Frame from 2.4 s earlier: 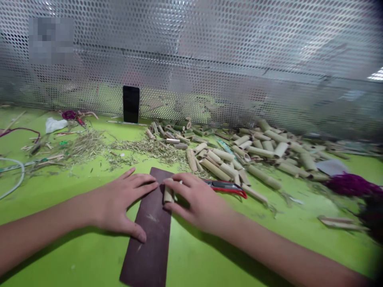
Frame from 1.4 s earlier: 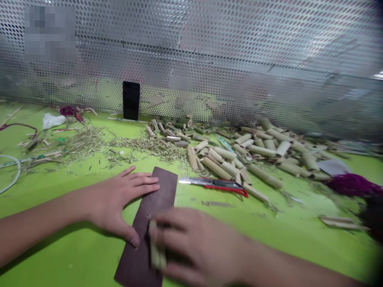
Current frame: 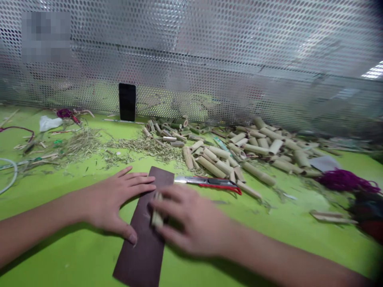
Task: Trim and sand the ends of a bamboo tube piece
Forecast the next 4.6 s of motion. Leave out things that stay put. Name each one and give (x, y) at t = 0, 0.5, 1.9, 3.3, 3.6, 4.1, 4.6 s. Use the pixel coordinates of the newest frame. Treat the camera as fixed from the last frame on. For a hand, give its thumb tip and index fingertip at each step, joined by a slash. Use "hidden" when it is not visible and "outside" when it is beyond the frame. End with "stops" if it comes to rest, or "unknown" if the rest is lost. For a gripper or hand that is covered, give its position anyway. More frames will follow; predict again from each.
short bamboo tube: (158, 210) (159, 203) (149, 266) (156, 211) (156, 214) (161, 193) (149, 250)
right hand: (156, 229)/(148, 208) (156, 228)/(151, 206) (153, 266)/(141, 240) (155, 228)/(150, 211) (156, 230)/(153, 216) (157, 221)/(151, 208) (152, 255)/(143, 230)

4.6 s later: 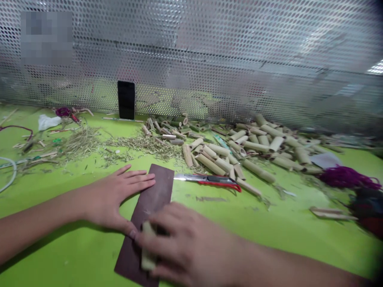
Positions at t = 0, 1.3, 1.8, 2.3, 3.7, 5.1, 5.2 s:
short bamboo tube: (148, 246) (153, 222) (153, 230) (162, 185) (151, 228) (149, 236) (153, 216)
right hand: (152, 251)/(143, 226) (153, 236)/(151, 219) (153, 236)/(148, 218) (156, 210)/(151, 195) (152, 235)/(145, 216) (153, 239)/(143, 225) (154, 227)/(146, 213)

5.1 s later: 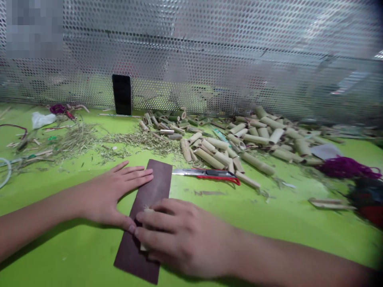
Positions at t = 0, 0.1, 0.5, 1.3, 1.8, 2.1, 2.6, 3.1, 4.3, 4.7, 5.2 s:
short bamboo tube: (147, 230) (151, 211) (161, 183) (151, 211) (155, 202) (154, 200) (160, 186) (156, 194) (149, 222) (152, 203) (147, 225)
right hand: (151, 234)/(141, 220) (151, 222)/(143, 209) (160, 196)/(157, 192) (153, 215)/(145, 206) (156, 211)/(153, 207) (154, 207)/(148, 197) (154, 205)/(146, 194) (159, 199)/(149, 193) (151, 222)/(146, 212) (151, 222)/(147, 209) (152, 227)/(142, 219)

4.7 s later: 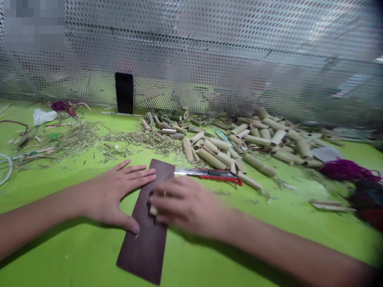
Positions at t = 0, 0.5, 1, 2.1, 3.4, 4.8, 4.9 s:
short bamboo tube: (155, 204) (150, 226) (165, 180) (151, 228) (159, 190) (171, 182) (169, 184)
right hand: (154, 223)/(150, 210) (155, 228)/(145, 219) (160, 202)/(155, 193) (154, 231)/(146, 213) (154, 213)/(149, 200) (161, 187)/(164, 182) (159, 190)/(164, 186)

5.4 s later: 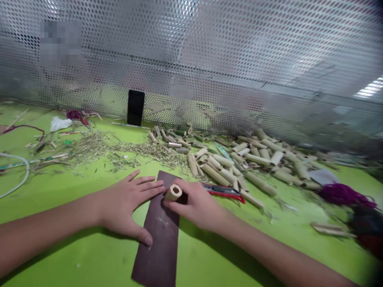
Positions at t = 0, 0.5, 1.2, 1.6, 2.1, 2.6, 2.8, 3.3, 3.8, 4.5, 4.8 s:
short bamboo tube: (173, 194) (169, 212) (179, 197) (160, 233) (165, 214) (160, 230) (163, 213) (171, 206) (159, 244) (163, 258) (160, 239)
left hand: (154, 244)/(166, 186) (153, 244)/(165, 186) (157, 249)/(165, 186) (150, 253)/(165, 190) (148, 252)/(164, 189) (148, 255)/(164, 190) (148, 251)/(163, 191) (147, 251)/(163, 189) (147, 253)/(164, 190) (148, 250)/(164, 189) (149, 250)/(164, 190)
right hand: (166, 201)/(170, 200) (167, 213)/(170, 212) (172, 196)/(171, 189) (162, 233)/(161, 231) (163, 211)/(167, 215) (155, 234)/(163, 230) (162, 211)/(162, 206) (166, 219)/(165, 212) (161, 240)/(159, 229) (164, 256)/(161, 247) (159, 237)/(161, 232)

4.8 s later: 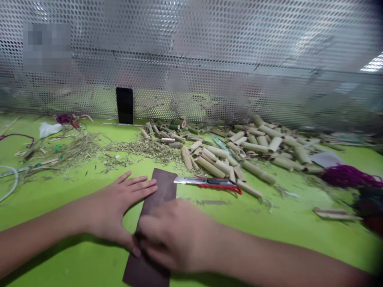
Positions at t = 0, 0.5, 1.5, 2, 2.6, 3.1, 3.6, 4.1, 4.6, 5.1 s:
short bamboo tube: (151, 238) (166, 213) (168, 206) (154, 237) (159, 220) (154, 230) (155, 247) (152, 223) (161, 222) (164, 203)
dark brown sandpaper strip: (153, 227) (153, 228) (154, 228) (153, 228) (153, 218) (153, 221) (154, 218) (153, 220) stops
left hand: (141, 250)/(157, 187) (141, 251)/(156, 186) (142, 258)/(155, 186) (142, 254)/(155, 185) (145, 247)/(153, 180) (142, 246)/(155, 184) (136, 260)/(157, 193) (136, 262)/(159, 195) (136, 261)/(158, 195) (137, 260)/(159, 192)
right hand: (150, 236)/(153, 231) (156, 225)/(158, 220) (158, 220)/(164, 217) (150, 235)/(155, 226) (153, 220)/(161, 217) (142, 234)/(150, 224) (151, 250)/(154, 239) (149, 232)/(153, 226) (154, 236)/(155, 229) (157, 208)/(155, 202)

